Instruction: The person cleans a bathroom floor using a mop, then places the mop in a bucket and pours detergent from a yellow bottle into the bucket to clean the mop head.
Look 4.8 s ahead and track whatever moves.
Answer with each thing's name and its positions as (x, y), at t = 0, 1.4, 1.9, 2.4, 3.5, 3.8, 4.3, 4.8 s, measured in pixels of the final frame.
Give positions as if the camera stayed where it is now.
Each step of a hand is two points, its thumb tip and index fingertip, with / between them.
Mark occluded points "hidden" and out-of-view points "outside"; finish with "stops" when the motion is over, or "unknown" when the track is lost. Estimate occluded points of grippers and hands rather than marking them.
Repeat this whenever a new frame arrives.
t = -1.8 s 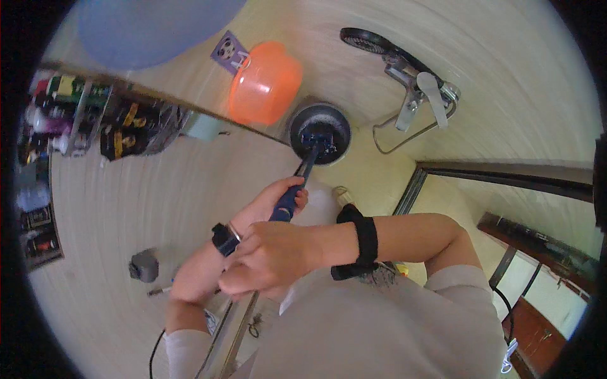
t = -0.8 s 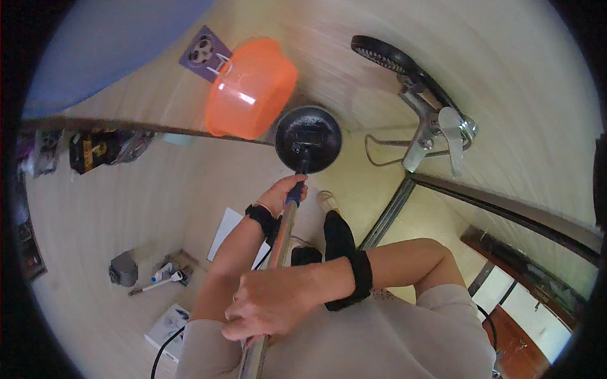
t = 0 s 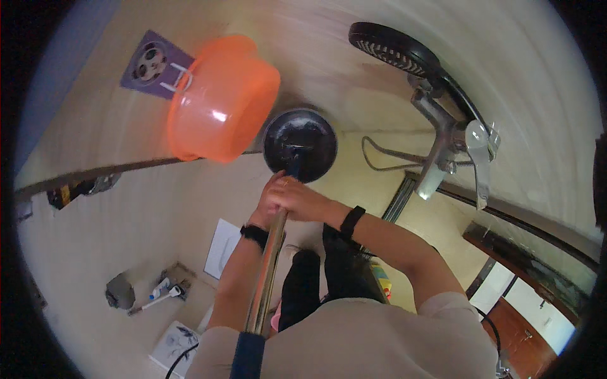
blue flat mop with metal handle: (284, 207) (252, 244) (271, 202) (285, 182) (243, 246) (274, 198) (278, 197) (245, 262)
left hand: (294, 179)/(296, 173) (223, 298)/(227, 297) (217, 289)/(221, 285) (242, 289)/(239, 285) (232, 270)/(230, 272) (235, 272)/(236, 280) (247, 324)/(242, 324) (235, 298)/(233, 292)
right hand: (288, 206)/(283, 199) (261, 206)/(263, 209) (276, 178)/(275, 183) (298, 161)/(299, 164) (250, 218)/(249, 224) (283, 176)/(281, 179) (286, 172)/(288, 176) (250, 222)/(251, 225)

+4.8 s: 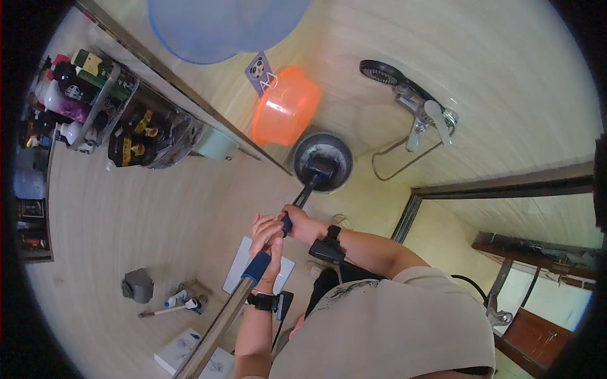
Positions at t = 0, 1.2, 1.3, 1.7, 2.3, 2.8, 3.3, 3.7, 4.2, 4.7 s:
blue flat mop with metal handle: (285, 227) (314, 175) (315, 178) (288, 225) (285, 221) (312, 173) (304, 196) (293, 232) (291, 213) (310, 178)
left hand: (282, 236)/(282, 230) (288, 234)/(286, 234) (284, 235)/(282, 233) (281, 238)/(283, 231) (279, 233)/(283, 231) (282, 228)/(281, 225) (286, 235)/(285, 238) (299, 235)/(304, 232) (290, 225)/(293, 231) (288, 236)/(288, 236)
right hand: (284, 207)/(285, 210) (312, 175)/(312, 178) (312, 177)/(313, 179) (289, 206)/(289, 210) (289, 206)/(287, 212) (310, 178)/(309, 182) (305, 188)/(305, 191) (294, 212)/(292, 216) (294, 212)/(294, 202) (310, 182)/(310, 185)

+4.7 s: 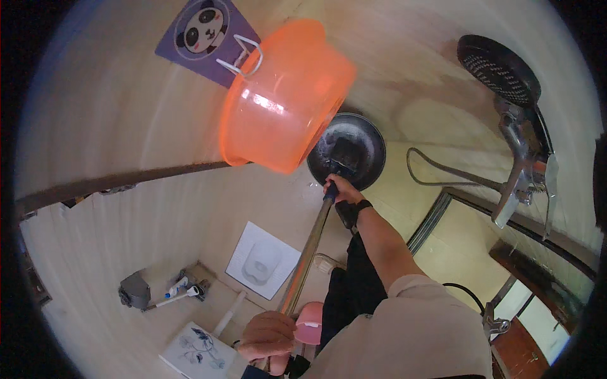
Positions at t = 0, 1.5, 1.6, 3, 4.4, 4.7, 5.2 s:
blue flat mop with metal handle: (330, 197) (312, 260) (315, 255) (298, 274) (271, 342) outside outside
right hand: (328, 177)/(329, 182) (305, 207)/(308, 208) (306, 203)/(309, 205) (294, 221)/(295, 224) (276, 281)/(277, 285) (228, 378)/(227, 377) (256, 346)/(257, 342)

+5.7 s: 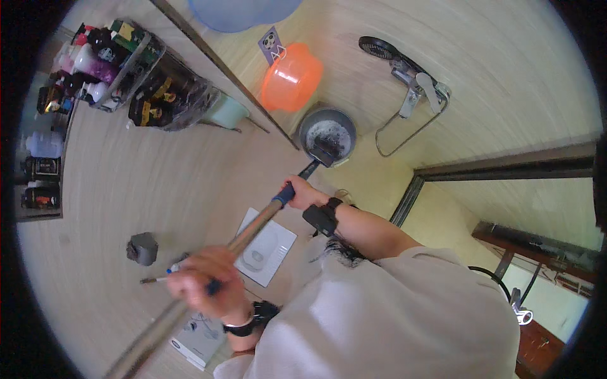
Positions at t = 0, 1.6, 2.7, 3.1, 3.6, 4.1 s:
blue flat mop with metal handle: (282, 198) (238, 236) (257, 204) (258, 218) (265, 217) (255, 220)
right hand: (282, 191)/(282, 186) (261, 190)/(266, 194) (277, 158)/(282, 160) (274, 176)/(278, 180) (278, 172)/(282, 176) (278, 168)/(283, 171)

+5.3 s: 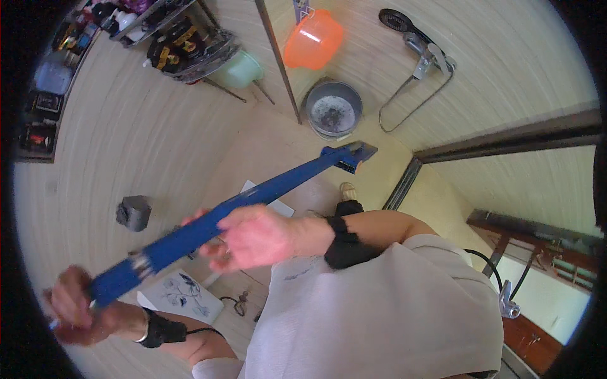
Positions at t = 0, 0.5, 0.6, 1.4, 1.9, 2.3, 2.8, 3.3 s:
blue flat mop with metal handle: (232, 207) (326, 159) (341, 146) (340, 131) (377, 104) (417, 91) (417, 119) (473, 165)
right hand: (221, 226)/(201, 220) (340, 149)/(331, 154) (349, 141)/(339, 145) (344, 134)/(340, 135) (378, 124)/(375, 122) (392, 109)/(387, 103) (391, 135)/(387, 126) (443, 175)/(442, 164)

